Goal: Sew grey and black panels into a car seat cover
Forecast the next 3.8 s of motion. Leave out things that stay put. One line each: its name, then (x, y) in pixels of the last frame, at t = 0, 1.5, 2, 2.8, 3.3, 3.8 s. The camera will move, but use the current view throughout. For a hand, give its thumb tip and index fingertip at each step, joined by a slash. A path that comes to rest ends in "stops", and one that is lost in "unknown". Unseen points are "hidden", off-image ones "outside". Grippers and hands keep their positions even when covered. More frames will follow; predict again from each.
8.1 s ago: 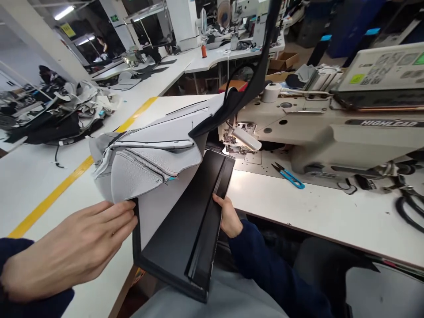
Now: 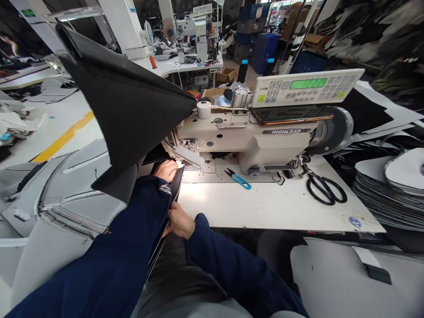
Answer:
grey and black car seat cover: (83, 181) (98, 190) (88, 192) (63, 195) (74, 195) (71, 195)
right hand: (155, 213)/(157, 206) (176, 221)/(183, 223) unknown

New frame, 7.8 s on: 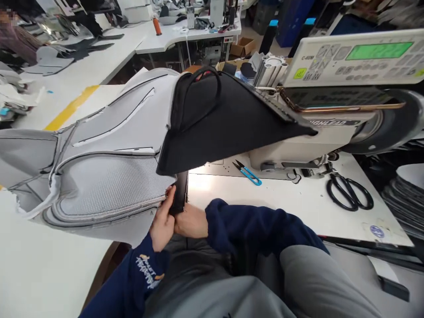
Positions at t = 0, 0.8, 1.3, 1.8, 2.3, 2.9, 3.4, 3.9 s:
grey and black car seat cover: (119, 155) (125, 147) (117, 132) (124, 138) (123, 139) (115, 134) (119, 126) (117, 120)
left hand: (163, 215)/(176, 186) (177, 197)/(186, 190) (182, 179)/(190, 173) (168, 202)/(166, 207) (171, 186)/(183, 177) (174, 182)/(182, 174) (178, 171)/(183, 161) (178, 162)/(180, 156)
right hand: (172, 223)/(177, 226) (180, 212)/(180, 213) (180, 192)/(180, 192) (179, 213)/(177, 206) (183, 205)/(179, 198) (176, 212)/(176, 196) (176, 195)/(177, 183) (177, 183)/(177, 174)

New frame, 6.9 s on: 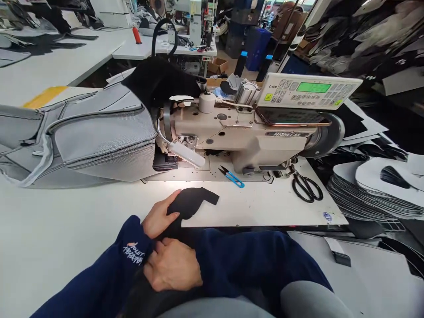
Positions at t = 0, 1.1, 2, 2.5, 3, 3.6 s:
small black fabric panel with pale backing: (189, 203) (166, 176) (168, 176) (169, 176) (170, 170) (172, 172)
left hand: (176, 212)/(179, 189) (163, 176)/(169, 179) (166, 171)/(173, 169) (165, 171)/(174, 169) (165, 169)/(172, 171) (167, 172)/(174, 172)
right hand: (148, 269)/(154, 268) (152, 191)/(153, 187) (154, 195)/(157, 186) (154, 195)/(158, 187) (161, 185)/(162, 187) (164, 184)/(165, 187)

